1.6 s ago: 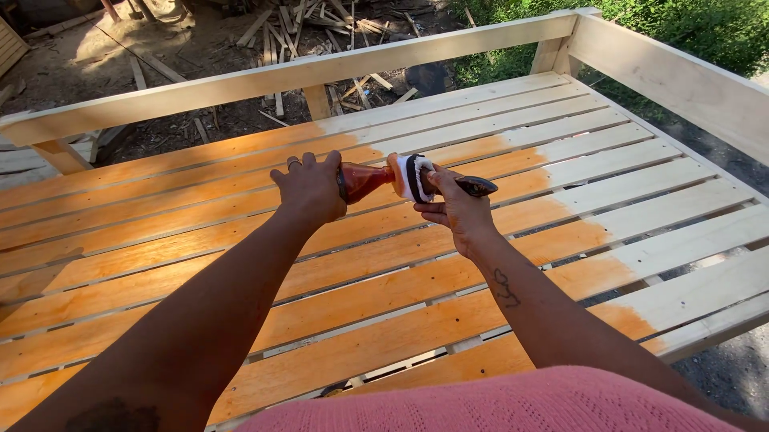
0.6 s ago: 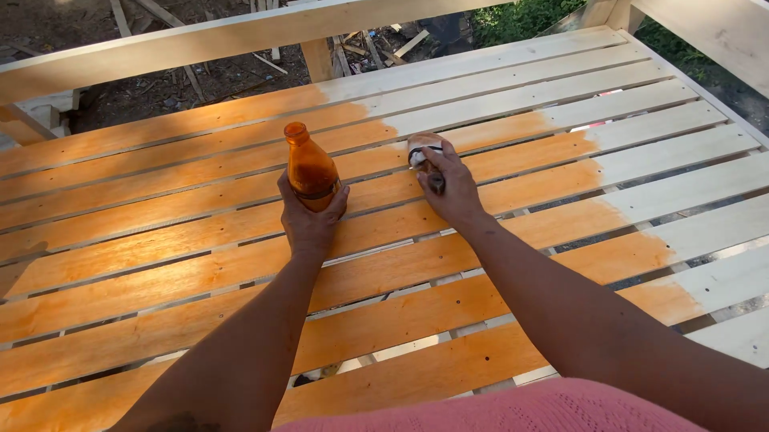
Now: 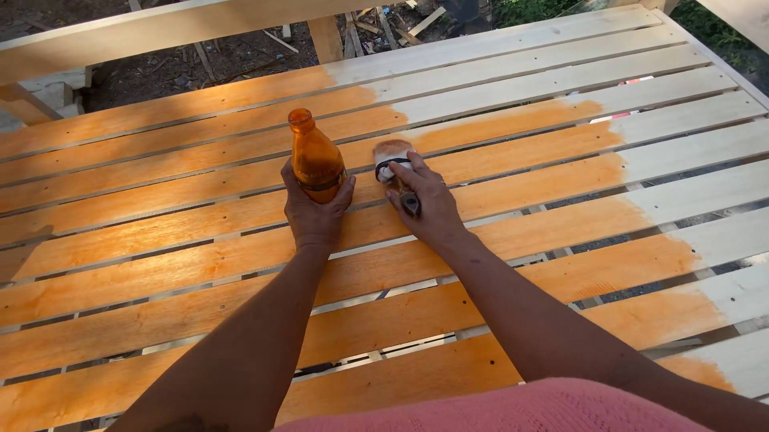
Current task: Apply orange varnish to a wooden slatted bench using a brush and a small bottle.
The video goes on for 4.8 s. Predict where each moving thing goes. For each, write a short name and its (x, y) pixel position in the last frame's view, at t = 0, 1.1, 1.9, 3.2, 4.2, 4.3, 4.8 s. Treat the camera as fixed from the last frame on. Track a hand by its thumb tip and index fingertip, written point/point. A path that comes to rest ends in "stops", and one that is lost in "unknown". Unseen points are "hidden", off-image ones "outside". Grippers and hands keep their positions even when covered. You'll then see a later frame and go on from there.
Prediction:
small bottle of orange varnish: (316, 158) (313, 163) (303, 162) (402, 205) (436, 201) (449, 206) (397, 213)
paintbrush wrapped in white cloth: (399, 175) (518, 120) (560, 106) (560, 221) (573, 241) (587, 243) (568, 323)
left hand: (354, 179)/(306, 156) (348, 184)/(300, 160) (339, 182)/(290, 158) (412, 257)/(394, 198) (424, 254)/(413, 183) (454, 256)/(430, 191) (433, 244)/(382, 199)
right hand: (390, 200)/(395, 167) (511, 122)/(512, 114) (549, 112)/(561, 96) (622, 219)/(569, 217) (627, 246)/(569, 224) (651, 255)/(581, 229) (544, 342)/(563, 303)

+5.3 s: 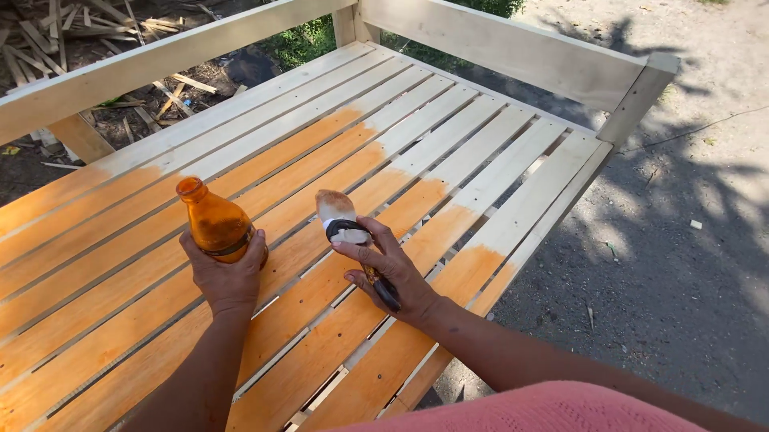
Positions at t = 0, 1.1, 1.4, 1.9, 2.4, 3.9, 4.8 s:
small bottle of orange varnish: (217, 224) (346, 208) (359, 216) (359, 213) (358, 212) (362, 203) (364, 202)
paintbrush wrapped in white cloth: (354, 245) (451, 243) (475, 266) (493, 275) (512, 223) (485, 346) (541, 221)
left hand: (263, 232)/(209, 223) (383, 230)/(341, 205) (393, 240)/(353, 209) (393, 238)/(351, 206) (393, 238)/(352, 207) (396, 231)/(358, 198) (396, 229)/(360, 200)
right hand: (350, 271)/(337, 241) (435, 262)/(437, 230) (468, 294)/(475, 249) (486, 303)/(489, 262) (501, 243)/(512, 210) (479, 379)/(476, 333) (538, 228)/(523, 218)

